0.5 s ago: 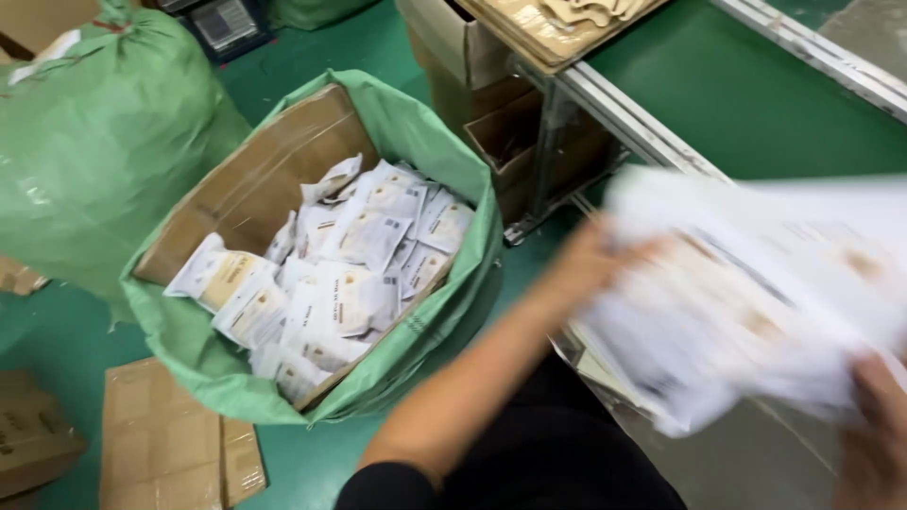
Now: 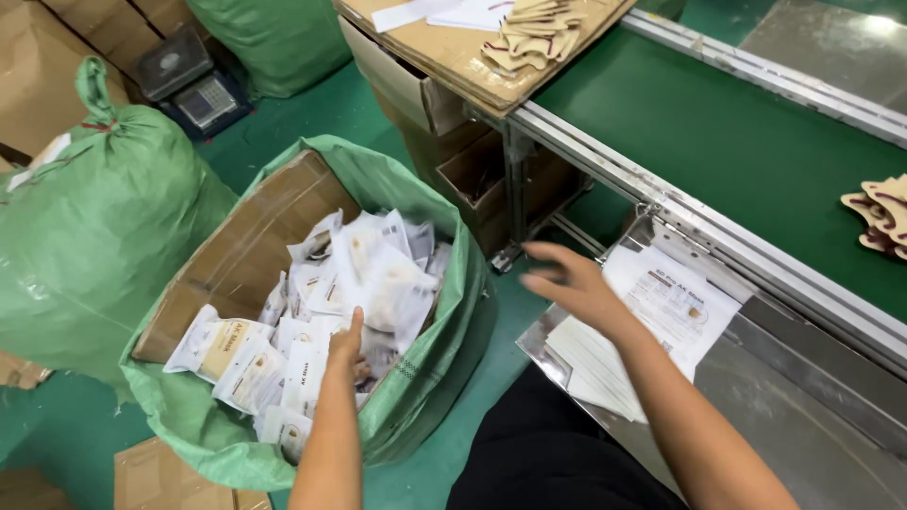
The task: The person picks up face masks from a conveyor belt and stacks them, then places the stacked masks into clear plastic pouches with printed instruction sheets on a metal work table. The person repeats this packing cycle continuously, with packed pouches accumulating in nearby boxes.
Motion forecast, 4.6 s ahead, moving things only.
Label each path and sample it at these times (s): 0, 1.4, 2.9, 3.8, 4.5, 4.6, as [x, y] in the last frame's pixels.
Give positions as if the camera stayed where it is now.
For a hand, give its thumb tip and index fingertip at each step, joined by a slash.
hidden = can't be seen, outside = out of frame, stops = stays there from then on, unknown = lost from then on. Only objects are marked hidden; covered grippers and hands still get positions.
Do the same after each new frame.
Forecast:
stack of beige masks with maroon loops: [882, 215] outside outside outside outside outside
white printed plastic pouch: [669, 305] [669, 305] [669, 305] [669, 305] [647, 329] [636, 346]
left hand: [352, 310]/[343, 326] [838, 221]/[808, 185] outside [863, 308]/outside [670, 266]/[662, 261] [652, 291]/[655, 281]
right hand: [531, 282]/[530, 248] outside outside [882, 293]/outside outside [889, 337]/outside

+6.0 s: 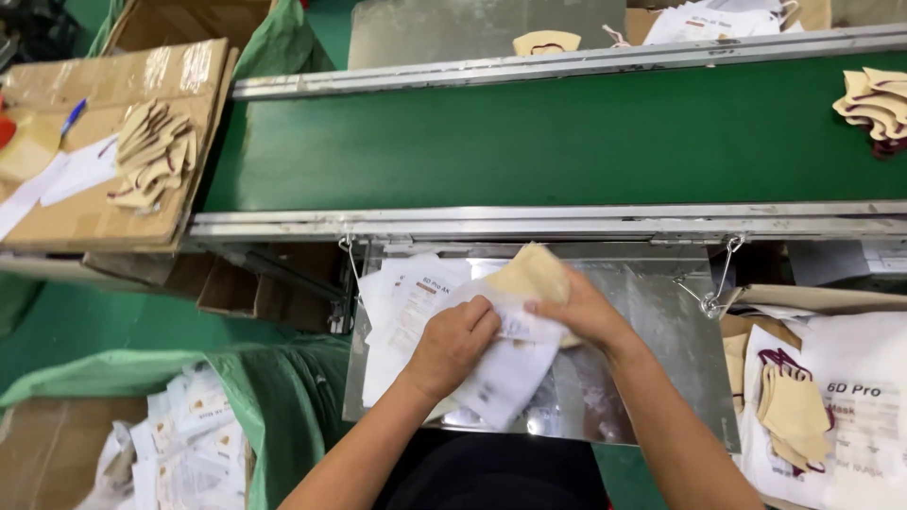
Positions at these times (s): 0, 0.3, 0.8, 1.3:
stack of beige masks with maroon loops: [536, 283] [535, 268] [519, 267] [517, 189]
white printed plastic pouch: [503, 354] [503, 355] [457, 346] hidden
left hand: [493, 331]/[490, 322] [489, 342]/[484, 328] [492, 322]/[497, 312] [503, 214]/[493, 179]
right hand: [525, 306]/[525, 264] [531, 292]/[530, 259] [517, 273]/[505, 248] [536, 228]/[516, 198]

